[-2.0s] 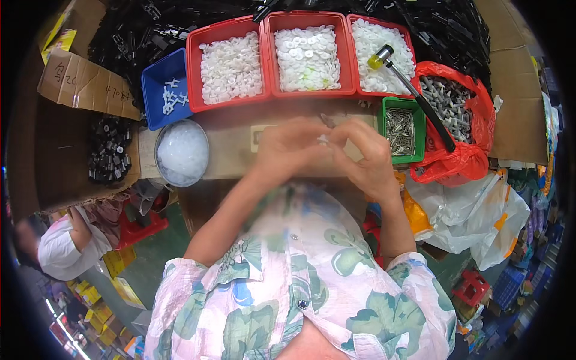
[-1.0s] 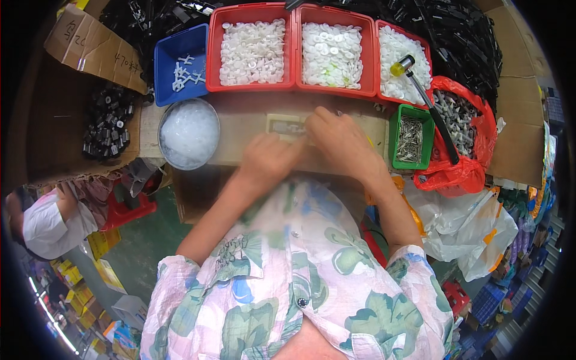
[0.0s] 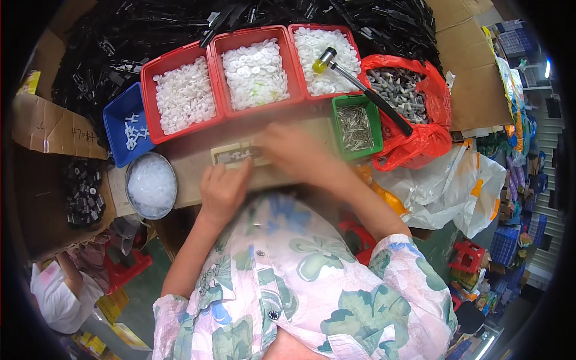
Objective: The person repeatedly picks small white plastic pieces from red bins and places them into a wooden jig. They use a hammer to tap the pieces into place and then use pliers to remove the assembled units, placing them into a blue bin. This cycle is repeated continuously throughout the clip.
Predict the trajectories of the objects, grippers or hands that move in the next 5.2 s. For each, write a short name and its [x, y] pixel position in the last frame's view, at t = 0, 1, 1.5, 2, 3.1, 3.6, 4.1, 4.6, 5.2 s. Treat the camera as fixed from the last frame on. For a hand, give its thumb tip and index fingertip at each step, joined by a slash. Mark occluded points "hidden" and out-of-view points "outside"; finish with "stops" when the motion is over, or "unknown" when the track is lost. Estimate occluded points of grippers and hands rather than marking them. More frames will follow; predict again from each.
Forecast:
white cross-shaped plastic plunger: hidden [152, 129] [132, 146] hidden [172, 210] [192, 189] [217, 174] [232, 168] [255, 154]
gray plastic tube: hidden hidden hidden hidden [242, 147] [225, 169] [235, 165] [245, 162] [278, 148]
left hand: [246, 173]/[247, 159] [148, 136]/[143, 126] [127, 151]/[124, 148] [152, 162]/[150, 159] [172, 233]/[172, 219] [183, 204]/[180, 199] [207, 183]/[205, 176] [219, 169]/[222, 163] [248, 163]/[244, 144]
right hand: [270, 154]/[265, 146] [402, 83]/[404, 80] [404, 82]/[405, 82] [397, 84]/[398, 82] [252, 140]/[253, 130] [237, 162]/[236, 153] [247, 159]/[248, 151] [258, 157]/[260, 153] [293, 143]/[296, 142]

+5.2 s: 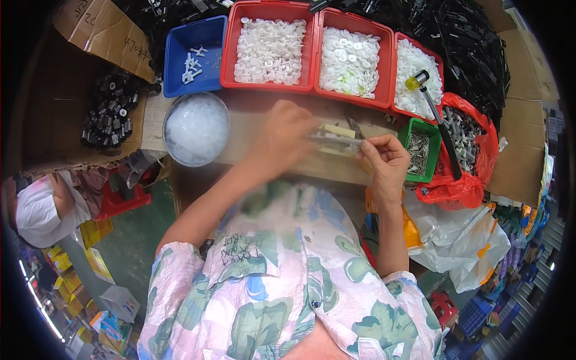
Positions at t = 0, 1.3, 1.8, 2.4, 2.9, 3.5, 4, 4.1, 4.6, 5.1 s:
hammer with yellow tip and black handle: [438, 119] [438, 119] [438, 119] [438, 119] [438, 119] [438, 119] [436, 117] [437, 117] [378, 174] [394, 174]
black plastic cover: hidden hidden [441, 39] [340, 125] [308, 132] [311, 133] [322, 135] stops
left hand: [312, 144]/[317, 124] [317, 142]/[320, 134] [318, 140]/[322, 127] [305, 120]/[305, 120] [273, 138]/[264, 111] [285, 146]/[282, 123] [312, 165]/[314, 128] [313, 163]/[314, 128] [317, 156]/[314, 126] [317, 156]/[313, 127]
right hand: [362, 142]/[364, 143] [366, 127]/[377, 113] [445, 57]/[450, 53] [355, 141]/[363, 123] [332, 145]/[339, 131] [332, 147]/[337, 131] [431, 111]/[438, 103] [433, 114]/[438, 107] [377, 165]/[378, 148] [384, 174]/[393, 150]

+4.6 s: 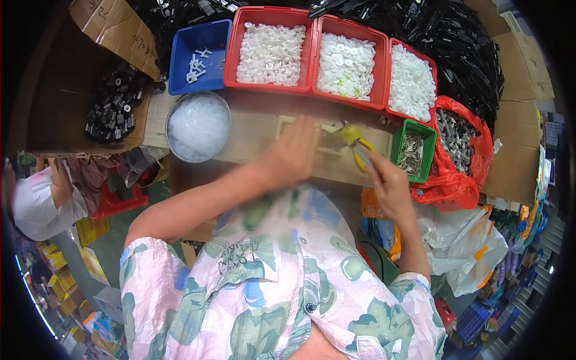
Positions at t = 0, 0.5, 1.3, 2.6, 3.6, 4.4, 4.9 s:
hammer with yellow tip and black handle: [373, 173] [389, 172] [382, 165] [363, 157] [431, 107] stops
yellow-handled pliers: [358, 148] [358, 148] [358, 148] [358, 148] [358, 148] [374, 145] [347, 156]
black plastic housing: [320, 137] [320, 137] [320, 137] [320, 137] [323, 114] [294, 125] [305, 147]
black plastic cover: [321, 136] [321, 136] [321, 136] [321, 136] [322, 112] [293, 123] [305, 145]
left hand: [314, 157]/[312, 127] [314, 156]/[311, 128] [313, 174]/[320, 147] [301, 170]/[307, 145] [312, 131]/[321, 105] [296, 142]/[299, 124] [313, 152]/[312, 141]
right hand: [372, 164]/[373, 148] [379, 172]/[387, 148] [372, 164]/[375, 137] [349, 159]/[349, 135] [421, 107]/[428, 94] [374, 158]/[372, 152] [353, 170]/[351, 162]

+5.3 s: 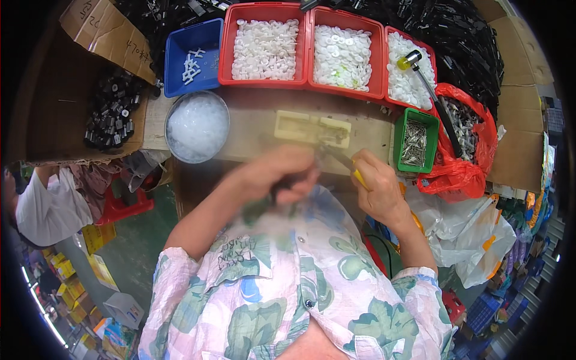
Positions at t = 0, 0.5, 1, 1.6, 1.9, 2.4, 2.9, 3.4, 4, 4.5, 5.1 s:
yellow-handled pliers: [353, 168] [366, 134] stops
black plastic housing: [295, 176] [214, 186] hidden hidden hidden hidden hidden hidden hidden hidden hidden
black plastic cover: [295, 175] [214, 186] hidden hidden hidden hidden hidden hidden hidden hidden hidden
black plastic housing: hidden hidden hidden outside outside outside [310, 128] [308, 127] hidden hidden [310, 128]
small black and silver motor: hidden hidden hidden hidden hidden hidden [146, 103] [229, 117] [288, 121] stops
left hand: [312, 153]/[311, 178] [223, 188]/[213, 186] [153, 108]/[151, 102] [158, 102]/[154, 98] [154, 101]/[152, 96] [154, 100]/[150, 95] [153, 103]/[147, 93] [239, 125]/[235, 110] [289, 113]/[285, 112] [293, 120]/[286, 116] [283, 112]/[278, 107]
right hand: [352, 176]/[354, 171] [369, 154]/[368, 141] [364, 152]/[370, 130] [356, 49]/[356, 40] outside [275, 3]/outside [329, 140]/[331, 134] [325, 139]/[325, 130] [298, 133]/[299, 115] [299, 133]/[297, 118] [405, 137]/[410, 129]

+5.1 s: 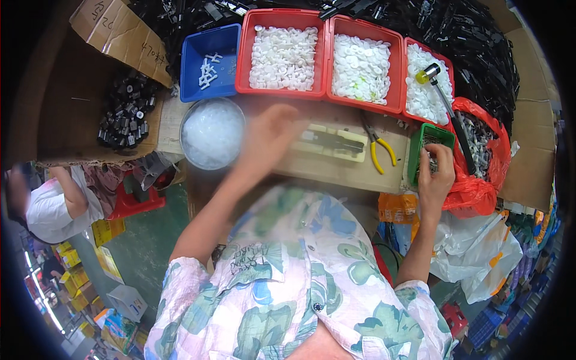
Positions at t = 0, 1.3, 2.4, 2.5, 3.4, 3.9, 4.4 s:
small white plastic gear: hidden [277, 62] [333, 138] [335, 140] [319, 136] [319, 137] hidden
thin metal pin: hidden [408, 146] [332, 146] [334, 146] [326, 140] [322, 137] hidden
left hand: [302, 123]/[296, 117] [276, 65]/[269, 60] [321, 124]/[321, 127] [324, 129]/[324, 131] [305, 159]/[315, 142] [310, 163]/[319, 142] [319, 137]/[322, 124]
right hand: [421, 152]/[427, 145] [411, 150]/[414, 150] [339, 149]/[347, 144] [338, 149]/[344, 142] unknown

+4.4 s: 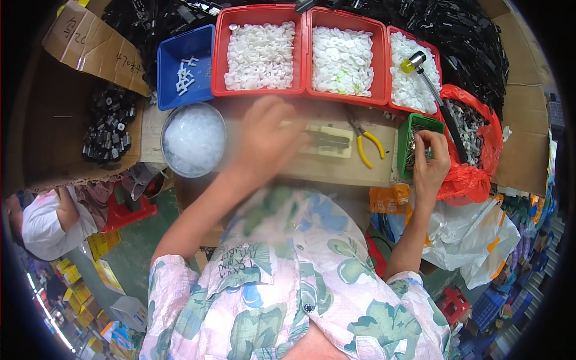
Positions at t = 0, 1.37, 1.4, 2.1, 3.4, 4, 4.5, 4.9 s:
small white plastic gear: hidden [348, 92] [349, 95] [353, 117] [309, 140] [308, 138] [307, 138] hidden
thin metal pin: hidden [374, 115] [371, 112] [355, 123] [311, 140] hidden hidden hidden
left hand: [301, 136]/[304, 122] [345, 86]/[343, 87] [346, 89]/[345, 90] [349, 113]/[348, 110] [300, 159]/[305, 145] [290, 162]/[304, 142] [290, 166]/[305, 143] [354, 117]/[361, 100]
right hand: [416, 140]/[419, 134] [384, 124]/[389, 122] [378, 122]/[384, 119] [354, 130]/[363, 129] [319, 143]/[320, 139] [317, 143]/[316, 134] [360, 142]/[363, 126] [415, 151]/[418, 147]

